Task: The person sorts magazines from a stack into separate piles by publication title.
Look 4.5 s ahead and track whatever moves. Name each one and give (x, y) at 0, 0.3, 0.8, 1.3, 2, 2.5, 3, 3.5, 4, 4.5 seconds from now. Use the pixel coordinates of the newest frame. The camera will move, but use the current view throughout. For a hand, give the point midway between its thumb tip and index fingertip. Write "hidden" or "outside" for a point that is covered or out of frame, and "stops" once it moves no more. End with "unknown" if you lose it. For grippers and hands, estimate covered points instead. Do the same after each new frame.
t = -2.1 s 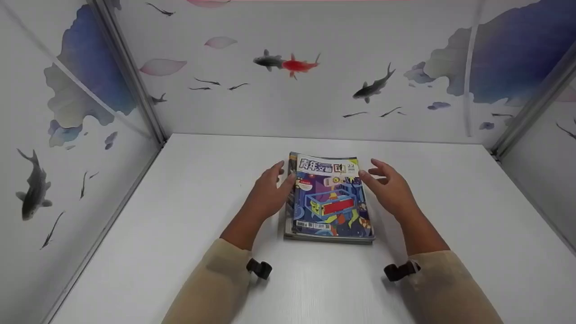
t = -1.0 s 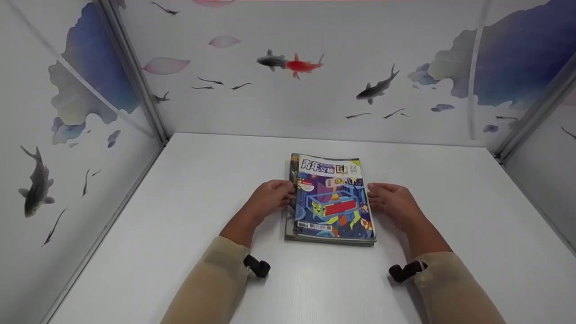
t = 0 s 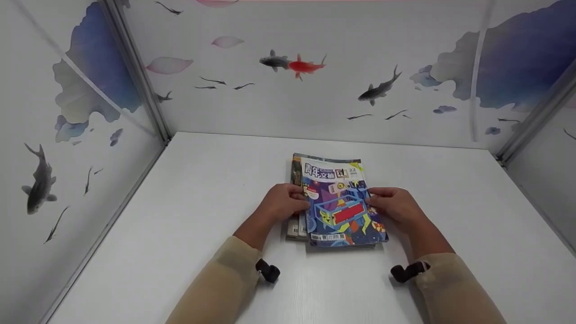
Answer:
blue-purple illustrated magazine: (342, 202) (343, 202) (341, 195) (344, 193) (385, 196) (417, 209) (431, 219) (428, 224) stops
left hand: (311, 197) (314, 197) (311, 192) (313, 188) (352, 191) (381, 204) (395, 212) (398, 214) (388, 206) (349, 189)
right hand: (370, 195) (371, 195) (373, 189) (378, 187) (417, 190) unknown

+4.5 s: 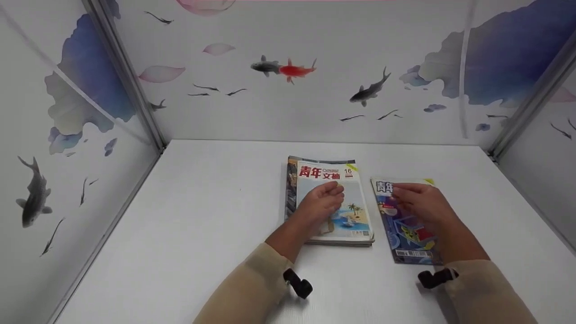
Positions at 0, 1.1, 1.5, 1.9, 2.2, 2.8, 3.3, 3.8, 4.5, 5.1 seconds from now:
white magazine with popsicle cover: (332, 199) (332, 199) (331, 199) (332, 200) (333, 200) (333, 199) (335, 193) (337, 193) (353, 194) (398, 202)
left hand: (344, 190) (297, 184) (298, 187) (299, 189) (300, 188) (301, 188) (304, 192) (307, 192) (323, 192) (363, 198)
right hand: (395, 188) (366, 187) (366, 192) (365, 196) (366, 196) (367, 190) (368, 186) (369, 185) (387, 183) (430, 191)

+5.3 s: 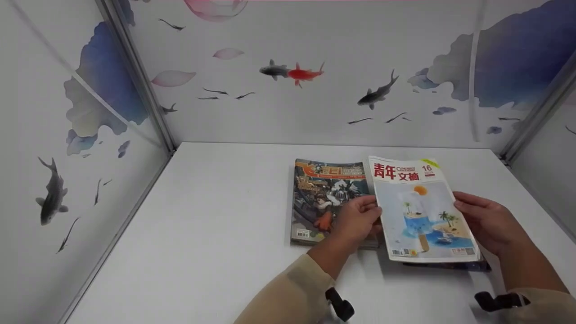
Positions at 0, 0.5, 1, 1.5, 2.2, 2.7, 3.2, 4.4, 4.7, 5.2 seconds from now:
white magazine with popsicle cover: (419, 209) (432, 214) (433, 223) stops
left hand: (384, 203) (400, 212) (404, 222) (405, 218) (367, 196) (306, 181) (291, 184) (300, 203) stops
right hand: (452, 196) (466, 202) (466, 208) (473, 206) (429, 196) (381, 184) (374, 183) (371, 200) stops

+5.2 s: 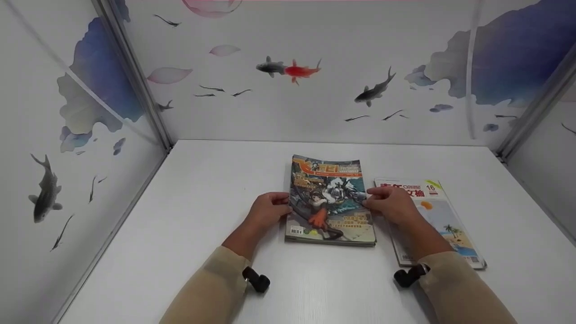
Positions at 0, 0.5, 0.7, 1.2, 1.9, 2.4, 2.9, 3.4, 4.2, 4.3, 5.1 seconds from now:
comic magazine with orange title: (328, 199) (326, 199) (326, 198) (325, 193) (326, 187) (317, 191) (290, 187) (251, 190) (234, 201) stops
left hand: (295, 203) (293, 202) (293, 202) (293, 200) (293, 197) (285, 194) (255, 190) (219, 194) (204, 202) (202, 202) (195, 195)
right hand: (367, 198) (368, 198) (368, 196) (369, 193) (369, 187) (358, 190) (333, 185) (294, 187) (277, 196) (277, 196) (283, 191)

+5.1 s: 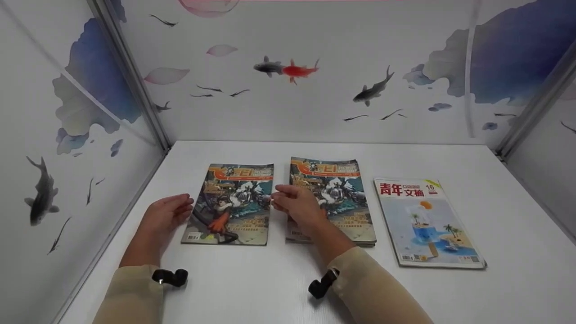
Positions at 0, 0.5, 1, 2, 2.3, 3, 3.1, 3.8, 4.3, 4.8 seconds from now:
comic magazine with orange title: (328, 199) (328, 199) (328, 199) (328, 199) (328, 199) (328, 197) (328, 197) (328, 192) (326, 188) (320, 185)
left hand: (193, 196) (241, 185) (288, 183) (291, 190) (294, 195) (296, 199) (296, 199) (294, 198) (292, 194) (286, 189)
right hand: (281, 192) (315, 184) (360, 182) (371, 188) (369, 190) (370, 190) (370, 191) (368, 191) (367, 189) (363, 188)

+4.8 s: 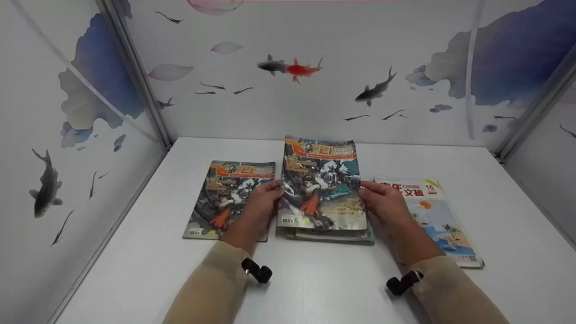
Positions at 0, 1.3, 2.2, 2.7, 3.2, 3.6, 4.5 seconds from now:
comic magazine with orange title: (321, 184) (244, 191) (233, 199) stops
left hand: (287, 186) (214, 189) (201, 195) (192, 190) (211, 184) (255, 182) (301, 185)
right hand: (363, 187) (286, 191) (275, 197) (277, 195) (291, 188) (326, 185) (372, 185)

